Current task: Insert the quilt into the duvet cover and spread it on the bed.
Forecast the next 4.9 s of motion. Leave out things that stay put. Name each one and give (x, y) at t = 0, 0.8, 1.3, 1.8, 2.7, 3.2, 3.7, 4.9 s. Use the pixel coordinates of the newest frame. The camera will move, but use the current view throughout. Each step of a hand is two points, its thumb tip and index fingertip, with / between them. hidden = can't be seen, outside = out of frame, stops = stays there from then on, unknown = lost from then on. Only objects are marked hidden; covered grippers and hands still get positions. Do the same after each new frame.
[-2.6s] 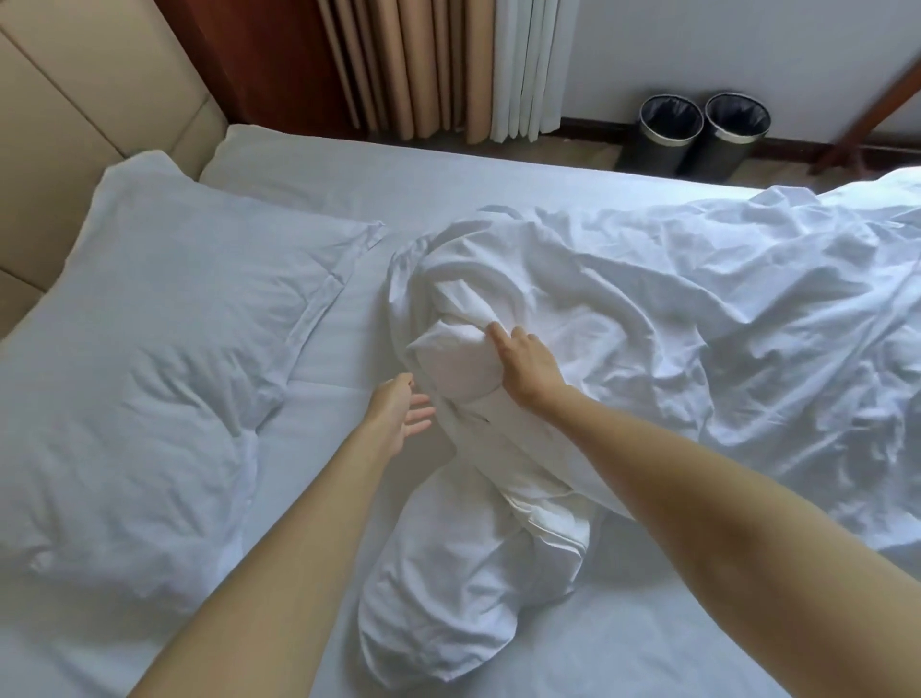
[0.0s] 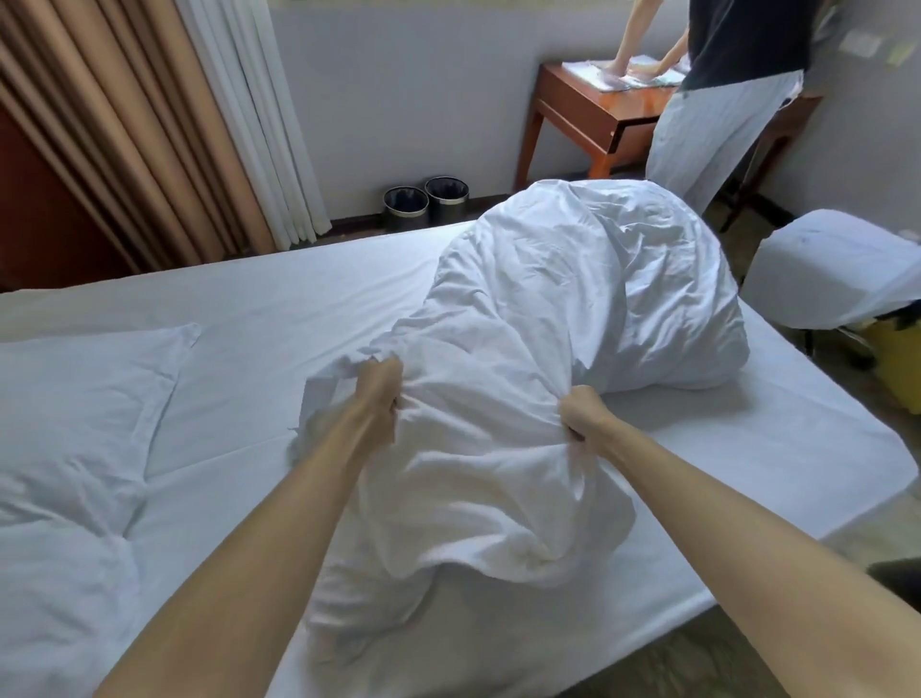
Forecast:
white quilt in duvet cover: (540, 345) (533, 357) (566, 349) (468, 341) (217, 291) (308, 317) (355, 335) (385, 357)
left hand: (398, 353)/(406, 352) (383, 414)/(418, 462) (394, 395)/(386, 382) (214, 306)/(222, 281) outside (191, 474)/(184, 474) (334, 567)/(285, 568) (282, 658)/(315, 632)
right hand: (561, 408)/(552, 411) (510, 411)/(496, 408) (532, 406)/(504, 396) (371, 365)/(356, 365) (79, 235)/(89, 215) (258, 414)/(250, 408) (372, 518)/(407, 514) (337, 467)/(412, 460)

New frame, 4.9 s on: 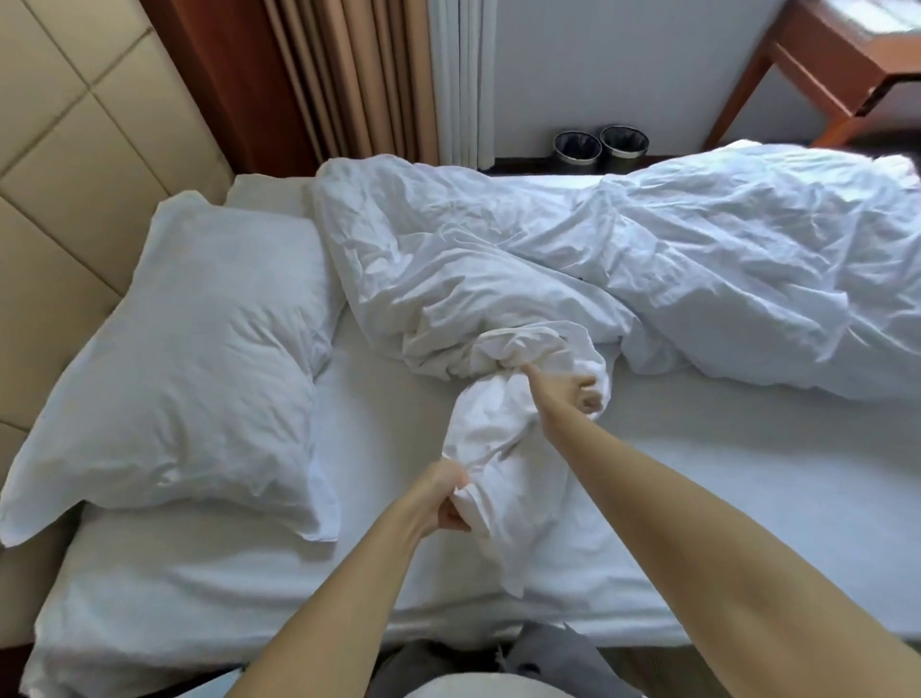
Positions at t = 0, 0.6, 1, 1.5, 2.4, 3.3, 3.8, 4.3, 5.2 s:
white quilt in duvet cover: (597, 273) (603, 275) (592, 285) (570, 290) (606, 283) (578, 290) (589, 286) (589, 286) (680, 264)
left hand: (463, 497)/(489, 489) (441, 467)/(452, 469) (456, 479)/(444, 474) (463, 528)/(478, 490) (524, 328)/(551, 343) (349, 336)/(352, 331) (545, 334)/(554, 325) (655, 305)/(632, 287) (690, 273)/(685, 276)
right hand: (521, 366)/(584, 382) (510, 479)/(487, 484) (537, 442)/(593, 433) (476, 481)/(475, 480) (585, 409)/(556, 430) (479, 421)/(466, 419) (640, 399)/(618, 397) (715, 333)/(717, 311) (762, 289)/(776, 289)

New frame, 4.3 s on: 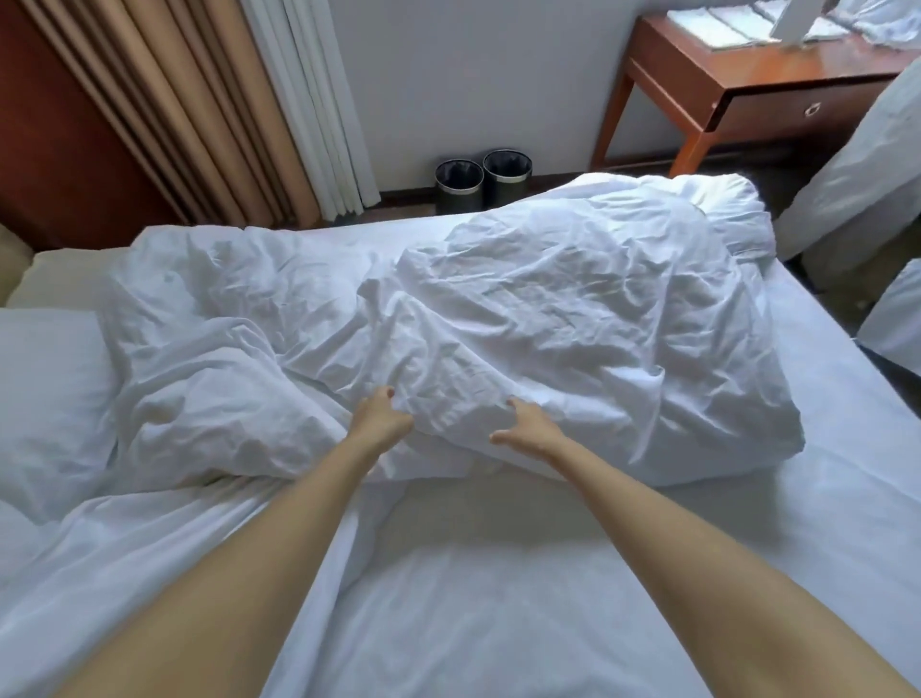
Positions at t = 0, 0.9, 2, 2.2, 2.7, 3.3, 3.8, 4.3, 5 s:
white quilt in duvet cover: (446, 345) (501, 327) (571, 347) (585, 342) (604, 340) (667, 368) (650, 459) (684, 521) (786, 563)
left hand: (404, 419)/(392, 389) (468, 361)/(472, 360) (572, 333)/(545, 286) (560, 325)/(548, 275) (574, 361)/(559, 361) (751, 367)/(676, 329) (688, 650)/(680, 597) (619, 608)/(763, 504) outside
right hand: (491, 436)/(507, 399) (540, 377)/(548, 379) (676, 333)/(706, 311) (691, 316)/(732, 285) (700, 369)/(699, 372) (751, 474)/(739, 486) (770, 534)/(734, 507) (818, 656)/(858, 695) outside/(900, 599)

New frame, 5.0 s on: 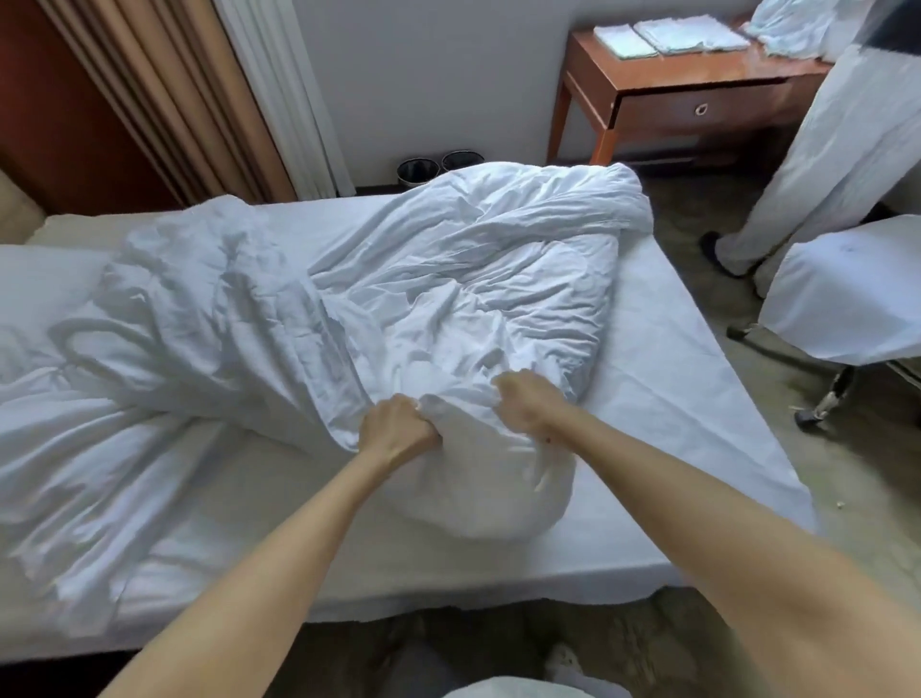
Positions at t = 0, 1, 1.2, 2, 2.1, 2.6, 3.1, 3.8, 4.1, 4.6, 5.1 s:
white quilt in duvet cover: (381, 338) (490, 365) (452, 348) (424, 314) (430, 315) (530, 320) (773, 396) (722, 397) (689, 393) (588, 388) (499, 394)
left hand: (434, 424)/(422, 437) (543, 420)/(516, 407) (479, 390)/(469, 381) (425, 353)/(424, 401) (456, 343)/(469, 392) (676, 265)/(693, 260) outside (910, 528)/(903, 529) (793, 523)/(792, 526) (580, 570)/(574, 524) (465, 494)/(473, 487)
right hand: (495, 402)/(500, 392) (653, 489)/(666, 493) (550, 424)/(551, 420) (498, 362)/(501, 368) (513, 343)/(511, 351) (735, 373)/(700, 354) outside outside (911, 549)/(920, 527) (686, 556)/(670, 554) (511, 572)/(542, 514)

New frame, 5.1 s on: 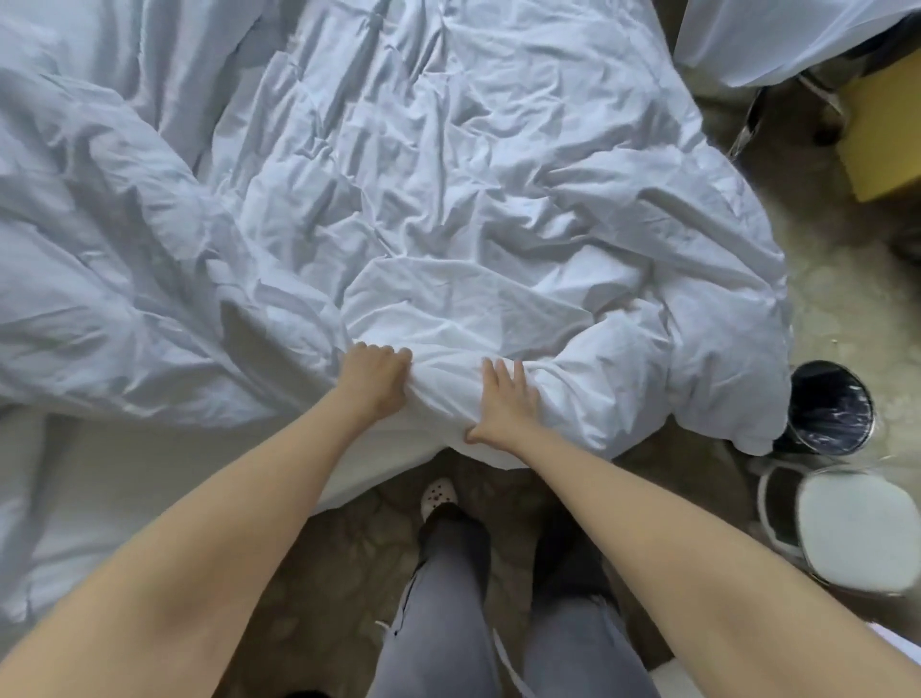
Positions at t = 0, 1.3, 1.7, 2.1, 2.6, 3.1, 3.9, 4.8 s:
white quilt in duvet cover: (389, 230) (256, 652) (232, 543) (366, 231) (366, 231) outside outside outside
left hand: (389, 372)/(396, 358) outside outside/(100, 683) outside outside outside outside outside
right hand: (466, 434)/(485, 361) outside (297, 601)/(283, 630) outside outside outside outside outside

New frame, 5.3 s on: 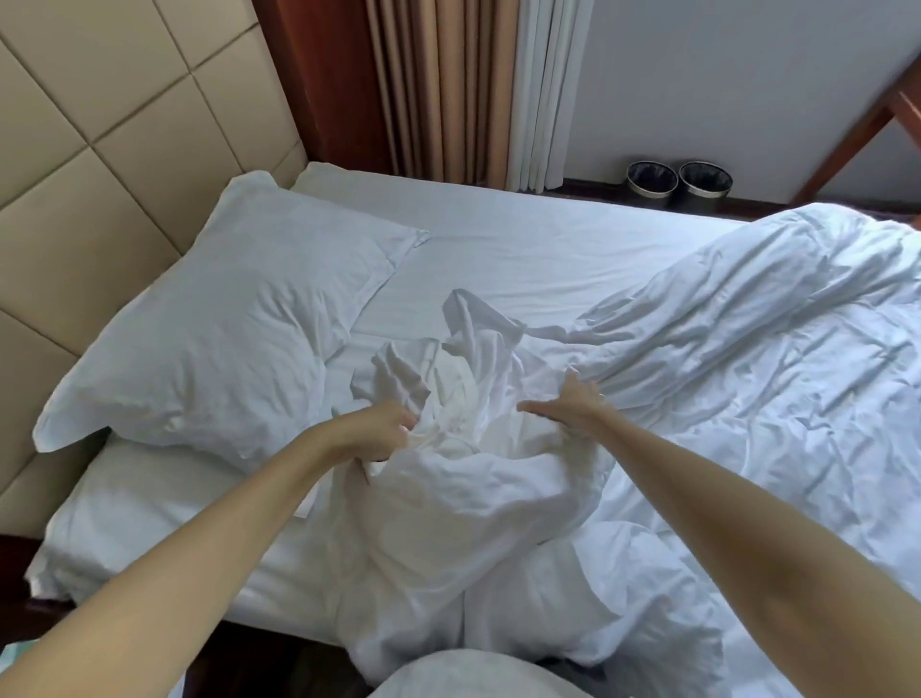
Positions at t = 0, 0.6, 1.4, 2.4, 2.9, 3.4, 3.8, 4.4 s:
white quilt in duvet cover: (648, 461) (623, 454) (624, 462) (618, 435) (624, 332) (493, 114) (536, 227) (569, 333)
left hand: (412, 447)/(402, 456) (395, 516)/(402, 498) (439, 384)/(395, 412) (404, 363)/(404, 410) (398, 191)/(393, 172) outside (408, 178)/(409, 177) (421, 369)/(381, 398)
right hand: (519, 406)/(576, 369) (488, 375)/(500, 382) (413, 507)/(383, 501) (458, 386)/(472, 377) (460, 255)/(446, 233) outside (442, 180)/(445, 177) (443, 389)/(460, 375)

